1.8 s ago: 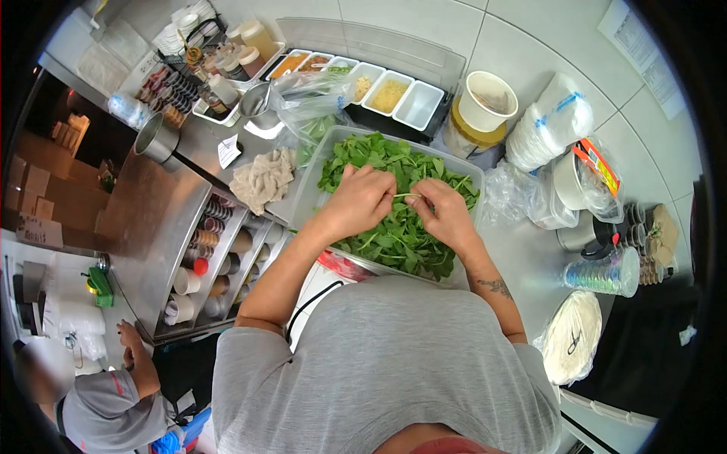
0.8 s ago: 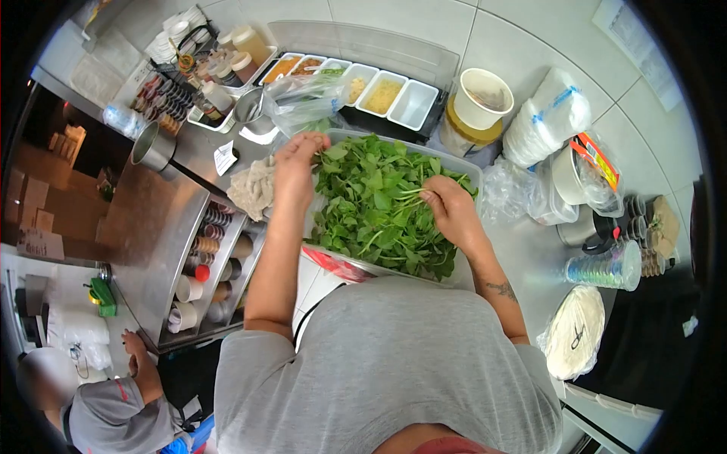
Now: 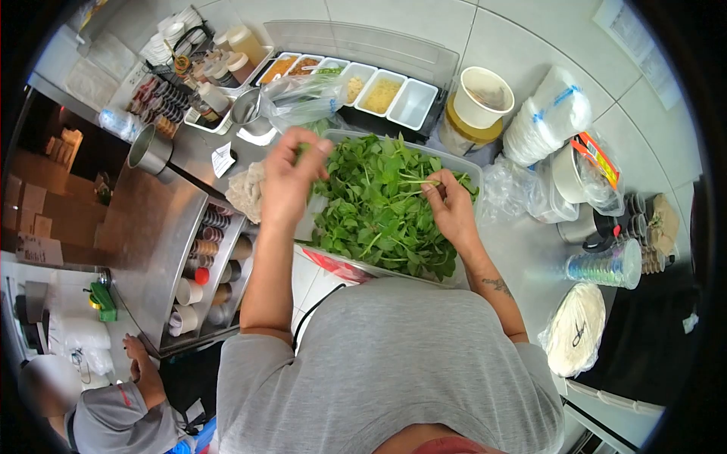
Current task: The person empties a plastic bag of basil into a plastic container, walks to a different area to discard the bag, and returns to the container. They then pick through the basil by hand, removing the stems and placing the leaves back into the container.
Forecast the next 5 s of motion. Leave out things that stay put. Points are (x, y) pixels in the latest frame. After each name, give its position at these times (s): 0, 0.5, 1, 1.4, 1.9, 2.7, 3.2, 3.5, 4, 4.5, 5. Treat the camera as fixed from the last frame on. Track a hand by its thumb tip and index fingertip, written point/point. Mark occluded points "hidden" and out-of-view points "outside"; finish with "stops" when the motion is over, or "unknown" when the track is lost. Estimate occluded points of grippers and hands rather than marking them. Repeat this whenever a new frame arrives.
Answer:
basil sprig: (416, 183) (416, 174) (412, 180) (429, 177) (426, 181) (436, 181) (426, 178) (422, 183) stops
left hand: (324, 146)/(322, 148) (396, 196)/(397, 182) (392, 192)/(393, 190) (366, 186)/(367, 186) (405, 187)/(405, 177) (322, 149)/(321, 154) (408, 182)/(407, 170) (397, 171)/(399, 168) (405, 193)/(407, 186) (382, 182)/(383, 179) (406, 190)/(414, 184)
right hand: (426, 184)/(430, 188) (428, 176)/(430, 182) (426, 182)/(425, 187) (432, 183)/(433, 188) (432, 185)/(434, 188) (454, 177)/(454, 187) (448, 175)/(448, 185) (440, 178)/(440, 189) (441, 179)/(442, 189) (447, 180)/(446, 187) (451, 182)/(449, 188)

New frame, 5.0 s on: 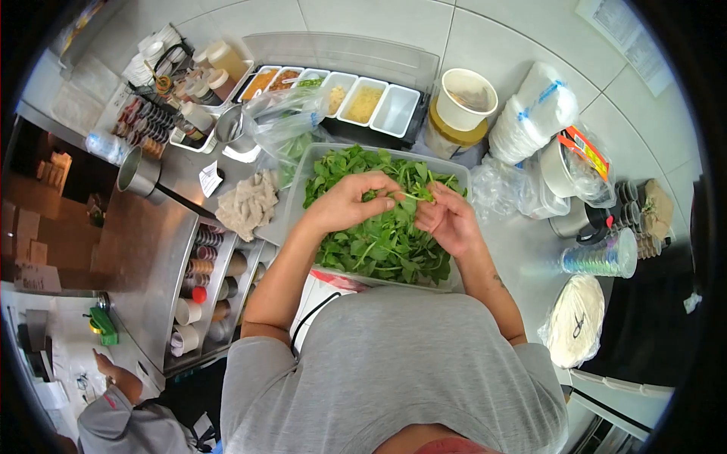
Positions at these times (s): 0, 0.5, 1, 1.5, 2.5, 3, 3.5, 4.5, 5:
basil sprig: (411, 196) (407, 214) (420, 256) hidden hidden hidden hidden hidden hidden
left hand: (393, 202)/(401, 195) (375, 216)/(376, 213) (381, 249)/(403, 230) (314, 207)/(324, 185) (350, 204)/(344, 190) (319, 167)/(312, 157) (334, 209)/(325, 195) (314, 174)/(312, 160) (384, 200)/(381, 192)
right hand: (437, 190)/(436, 196) (436, 215)/(437, 224) (438, 257)/(439, 253) (439, 274)/(433, 259) (417, 207)/(420, 194) (415, 187)/(407, 179) (379, 203)/(381, 189) (405, 193)/(408, 189) (408, 188)/(404, 189)

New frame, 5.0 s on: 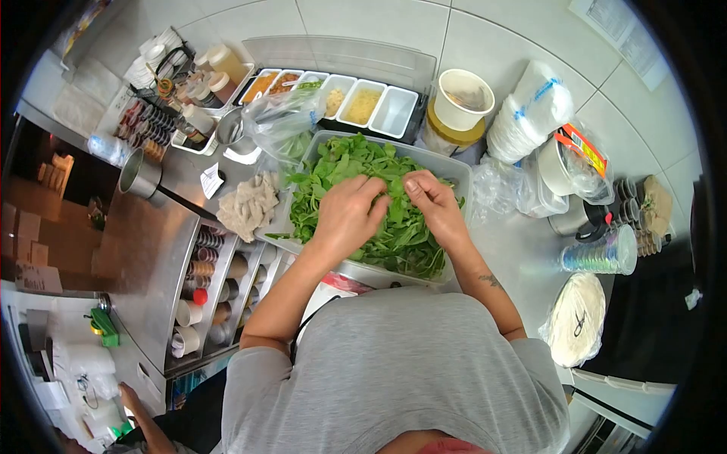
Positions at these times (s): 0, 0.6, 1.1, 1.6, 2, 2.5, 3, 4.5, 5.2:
basil sprig: (395, 188) (395, 196) (426, 198) (423, 199) (430, 192) (442, 198) (447, 198) (424, 201) (419, 210)
left hand: (382, 199)/(379, 191) (379, 190)/(379, 185) (368, 181)/(368, 172) (402, 187)/(402, 182) (425, 193)/(429, 179) (429, 195)/(426, 184) (426, 198)/(432, 177) (417, 208)/(412, 188) (407, 215)/(410, 201)
right hand: (406, 186)/(402, 188) (403, 204)/(406, 197) (441, 195)/(438, 196) (433, 204)/(426, 207) (433, 200)/(429, 205) (450, 208)/(442, 201) (457, 198)/(449, 195) (434, 207)/(431, 201) (423, 215)/(422, 207)

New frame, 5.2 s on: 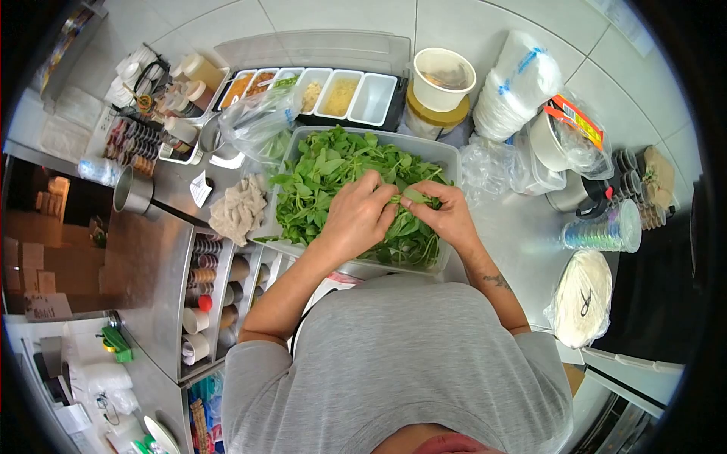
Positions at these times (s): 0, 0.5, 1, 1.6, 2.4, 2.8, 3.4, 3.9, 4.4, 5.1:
basil sprig: (402, 201) (398, 219) hidden hidden hidden hidden hidden hidden hidden hidden
basil sprig: hidden hidden (285, 189) (330, 197) (366, 227) hidden hidden hidden hidden hidden
basil sprig: hidden hidden hidden hidden hidden hidden (377, 171) (371, 196) (367, 200) (368, 224)
left hand: (390, 208)/(392, 192) (390, 229)/(389, 223) (286, 198)/(282, 201) (322, 208)/(322, 195) (359, 233)/(362, 228) (312, 181)/(303, 172) (295, 177)/(294, 165) (347, 196)/(344, 186) (353, 208)/(352, 192) (357, 227)/(360, 223)
right hand: (407, 206)/(405, 197) (404, 229)/(407, 225) (421, 265)/(395, 226) (349, 199)/(347, 188) (370, 223)/(373, 224) (373, 187)/(370, 180) (391, 173)/(396, 165) (395, 198)/(395, 187) (387, 203)/(389, 189) (377, 227)/(377, 224)

